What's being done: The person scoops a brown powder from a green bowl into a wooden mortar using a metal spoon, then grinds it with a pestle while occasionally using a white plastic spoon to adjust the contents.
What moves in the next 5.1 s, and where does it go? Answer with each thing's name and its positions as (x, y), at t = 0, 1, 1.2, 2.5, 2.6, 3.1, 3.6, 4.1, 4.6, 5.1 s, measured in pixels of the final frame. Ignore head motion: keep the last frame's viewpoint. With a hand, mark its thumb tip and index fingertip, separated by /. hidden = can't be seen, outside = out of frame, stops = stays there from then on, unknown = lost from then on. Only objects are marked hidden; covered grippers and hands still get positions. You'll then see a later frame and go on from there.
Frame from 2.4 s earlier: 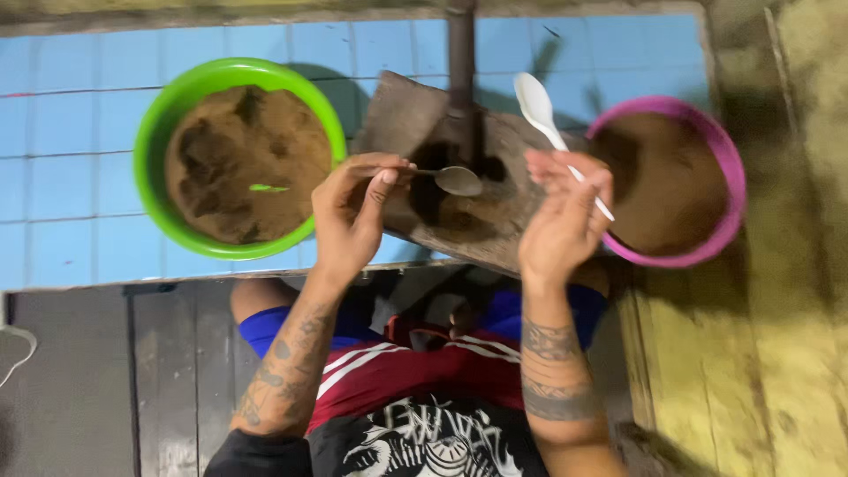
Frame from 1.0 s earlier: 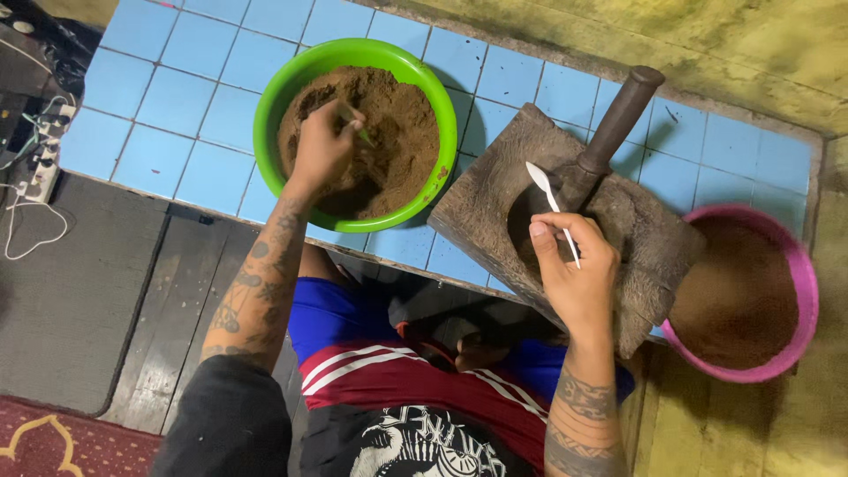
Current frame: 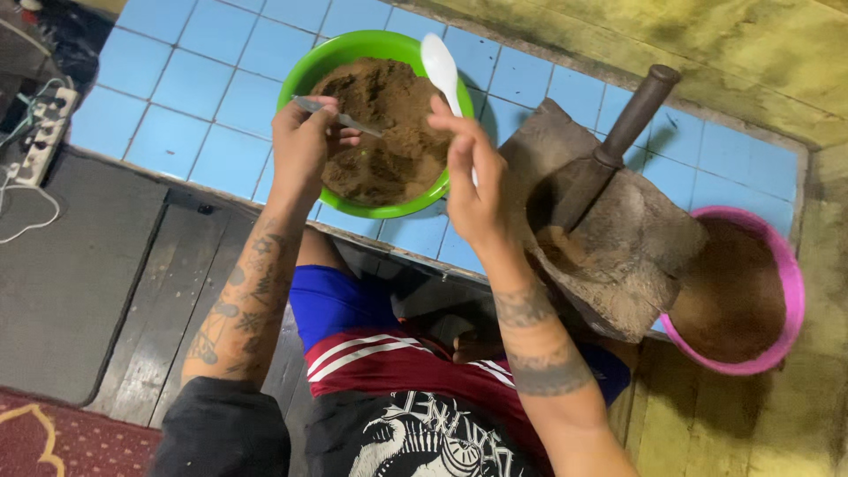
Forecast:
metal spoon: (355, 125) (553, 172) (578, 198) (301, 146) (303, 155) (339, 132) (373, 110) (406, 90) (424, 136) (394, 127)
white plastic spoon: (452, 97) (703, 201) (698, 209) (648, 239) (649, 236) (640, 233) (632, 229) (629, 230) (627, 225) (488, 140)
left hand: (332, 110)/(335, 105) (536, 153)/(543, 153) (565, 187)/(572, 197) (275, 142)/(285, 130) (282, 145)/(295, 135) (360, 140)/(393, 118) (383, 102)/(408, 91) (395, 106)/(416, 97) (417, 153)/(434, 153) (361, 152)/(370, 132)
right hand: (465, 141)/(427, 123) (712, 253)/(668, 214) (707, 258)/(663, 220) (649, 253)/(629, 249) (652, 249)/(633, 250) (645, 245)/(621, 246) (634, 242)/(612, 239) (631, 241)/(608, 238) (632, 240)/(603, 232) (475, 173)/(462, 153)

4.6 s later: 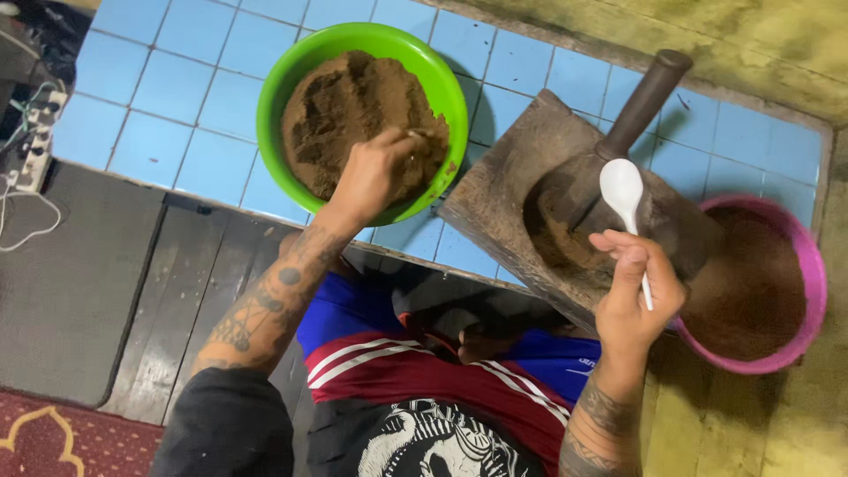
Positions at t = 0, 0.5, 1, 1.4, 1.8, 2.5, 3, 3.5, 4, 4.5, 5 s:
metal spoon: (413, 135) (382, 126) (352, 118) (349, 139) (352, 143) (354, 147) (352, 153) (355, 142) (350, 133) (491, 145) (549, 167)
white plastic spoon: (632, 229) (476, 145) (491, 138) (490, 138) (490, 142) (487, 140) (486, 141) (447, 115) (439, 92) (660, 153) (700, 227)
left hand: (407, 153)/(425, 152) (347, 155)/(355, 134) (360, 131)/(363, 123) (345, 131)/(351, 130) (343, 136)/(350, 134) (341, 140)/(345, 136) (328, 142)/(332, 138) (326, 129)/(331, 123) (330, 120)/(331, 110) (457, 111)/(466, 108) (519, 138)/(525, 133)
right hand: (638, 247)/(606, 236) (462, 183)/(449, 158) (481, 160)/(467, 150) (484, 158)/(467, 147) (481, 162)/(466, 153) (491, 160)/(466, 152) (478, 165)/(465, 154) (395, 172)/(424, 124) (380, 204)/(415, 101) (537, 244)/(627, 148) (728, 265)/(682, 230)

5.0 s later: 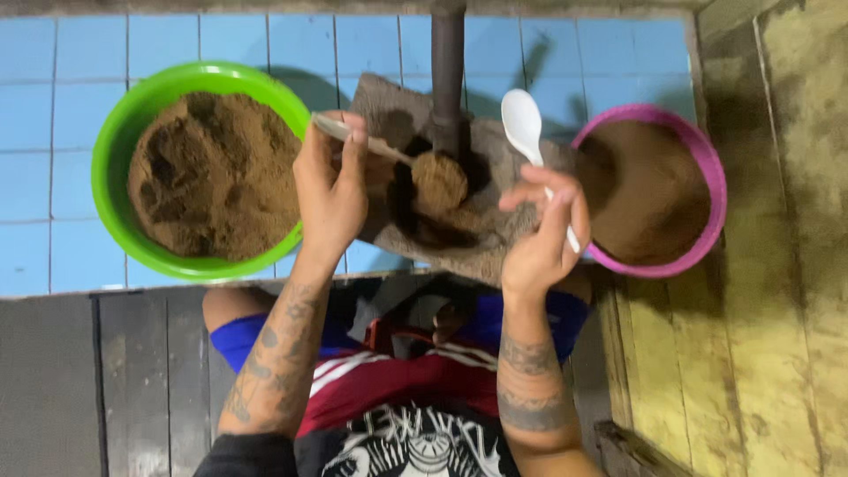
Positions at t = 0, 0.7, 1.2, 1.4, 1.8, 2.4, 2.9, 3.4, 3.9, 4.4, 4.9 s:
metal spoon: (390, 151) (388, 154) (386, 153) (386, 154) (393, 157) (398, 166) (416, 172) (425, 186) (403, 178) (364, 194) (313, 215)
white plastic spoon: (539, 166) (506, 202) (502, 222) (483, 224) (494, 217) (492, 216) (512, 218) (518, 211) (497, 197) (510, 195) (503, 192)
left hand: (346, 132)/(352, 125) (354, 131)/(364, 124) (353, 132)/(361, 125) (349, 134)/(359, 128) (363, 141)/(371, 136) (370, 154)/(378, 150) (382, 165)/(392, 171) (416, 183)/(425, 186) (397, 172)/(406, 172) (418, 218)/(438, 199) (283, 234)/(295, 217)
right hand: (572, 195)/(528, 173) (547, 252)/(499, 194) (538, 247)/(489, 243) (515, 243)/(469, 236) (524, 235)/(482, 227) (516, 240)/(476, 229) (502, 233)/(497, 221) (511, 204)/(498, 192) (488, 193)/(483, 194) (500, 193)/(494, 187) (508, 203)/(498, 197)

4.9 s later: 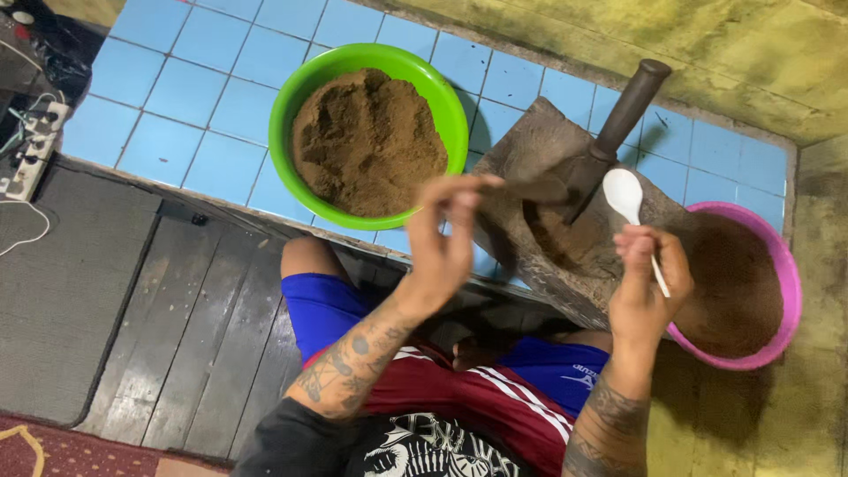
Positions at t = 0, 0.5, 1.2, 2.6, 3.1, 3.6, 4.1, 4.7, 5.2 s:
metal spoon: (501, 188) (311, 146) (350, 149) (353, 146) (354, 148) (354, 152) (345, 130) (504, 135) (566, 184)
white plastic spoon: (637, 228) (482, 152) (444, 138) (429, 142) (430, 143) (441, 127) (495, 130) (678, 192) (678, 203)
left hand: (468, 196)/(484, 185) (290, 144)/(284, 118) (350, 152)/(355, 143) (325, 137)/(329, 130) (329, 140)/(332, 132) (327, 144)/(329, 136) (321, 122)/(324, 114) (478, 107)/(483, 102) (545, 163)/(552, 159)
right hand: (645, 237)/(626, 233) (491, 166)/(468, 152) (427, 154)/(431, 144) (441, 143)/(420, 136) (443, 145)/(422, 135) (451, 147)/(425, 125) (516, 152)/(482, 130) (701, 235)/(654, 193) (704, 243)/(655, 201)

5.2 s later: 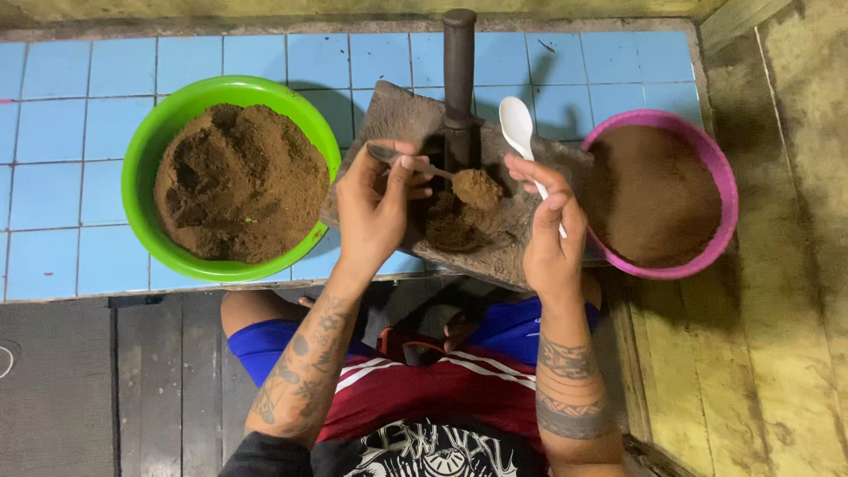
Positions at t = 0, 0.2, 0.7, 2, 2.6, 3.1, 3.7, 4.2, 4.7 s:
metal spoon: (433, 170) (429, 169) (428, 170) (417, 167) (418, 172) (422, 171) (420, 172) (444, 193) (363, 177)
white plastic spoon: (531, 162) (523, 163) (528, 173) (553, 205) (530, 201) (552, 213) (536, 198) (551, 195) (550, 193)
left hand: (402, 156)/(410, 149) (398, 158)/(406, 153) (403, 163)/(412, 157) (386, 156)/(389, 145) (389, 159)/(390, 149) (388, 158)/(389, 148) (391, 159)/(394, 154) (432, 193)/(448, 197) (322, 174)/(329, 167)
right hand: (562, 199)/(516, 163) (556, 199)/(507, 165) (544, 196)/(515, 170) (570, 205)/(547, 201) (543, 205)/(517, 192) (563, 200)/(540, 206) (569, 190)/(528, 190) (595, 183)/(547, 187) (589, 179)/(546, 186)

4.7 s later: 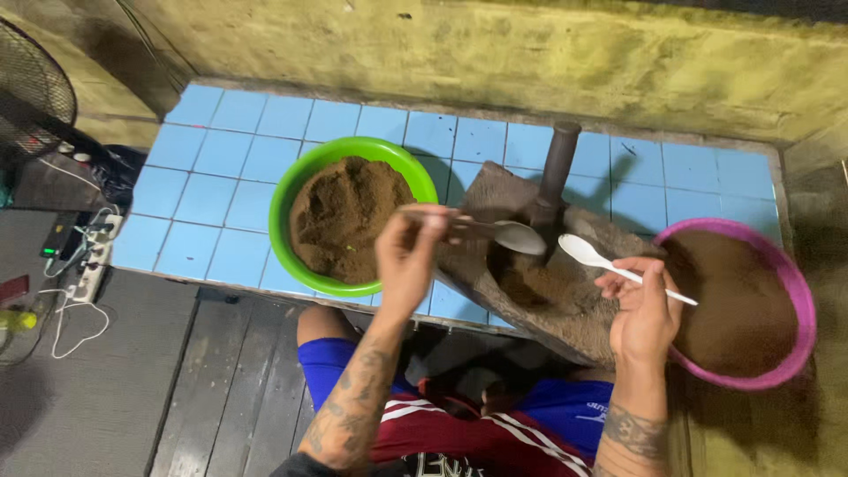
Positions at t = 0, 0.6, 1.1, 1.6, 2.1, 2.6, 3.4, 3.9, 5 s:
metal spoon: (474, 225) (384, 255) (396, 259) stops
white plastic spoon: (623, 270) (624, 271) (621, 271) (593, 277) (585, 283) (572, 287) (562, 272) (548, 273) (582, 255)
left hand: (442, 217)/(447, 213) (383, 261)/(391, 246) (398, 289)/(407, 266) (495, 305)/(489, 267) (577, 288)/(584, 267) (572, 297)/(576, 277) (529, 248)/(557, 240) (565, 294)/(572, 263) (566, 173)/(533, 132)
right hand: (663, 264)/(620, 263) (661, 268)/(624, 269) (655, 267)/(619, 270) (611, 267)/(594, 276) (562, 285)/(561, 270) (553, 294)/(551, 285) (564, 264)/(554, 264) (543, 281)/(542, 275) (590, 249)/(583, 251)

